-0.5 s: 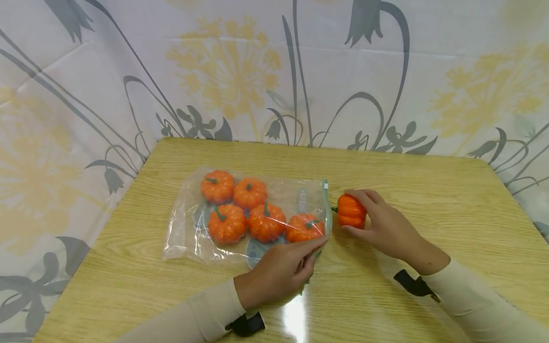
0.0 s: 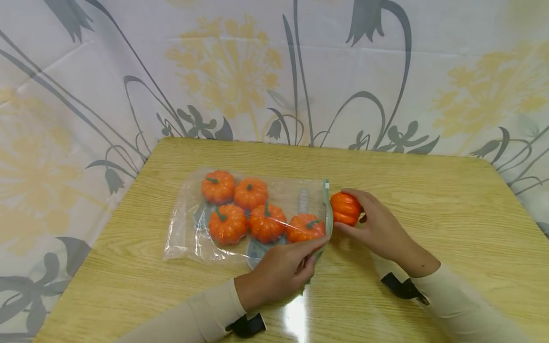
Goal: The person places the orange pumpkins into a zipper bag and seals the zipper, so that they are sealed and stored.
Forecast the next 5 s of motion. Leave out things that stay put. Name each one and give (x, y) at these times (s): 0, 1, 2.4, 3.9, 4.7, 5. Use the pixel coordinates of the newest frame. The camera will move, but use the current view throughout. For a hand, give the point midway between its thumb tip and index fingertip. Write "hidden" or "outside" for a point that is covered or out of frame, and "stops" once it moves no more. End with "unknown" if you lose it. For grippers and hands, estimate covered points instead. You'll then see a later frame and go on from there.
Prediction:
small orange pumpkin: (345, 210) (339, 212) (323, 212) (310, 207) (308, 202) (308, 202)
right hand: (340, 208) (338, 205) (334, 210) (331, 211) (326, 218) (328, 218)

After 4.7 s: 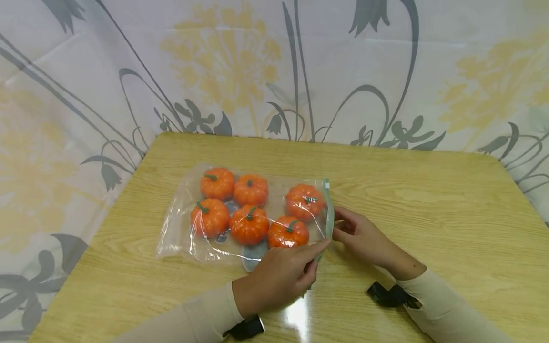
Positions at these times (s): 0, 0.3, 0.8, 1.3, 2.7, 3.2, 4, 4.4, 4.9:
left hand: (325, 251) (326, 252) (326, 253) (326, 254) (325, 177) (323, 183) (320, 186) (319, 182) (317, 178)
right hand: (327, 217) (329, 216) (338, 203) (331, 184) (324, 190) (323, 190) (321, 192) (320, 193) (321, 200)

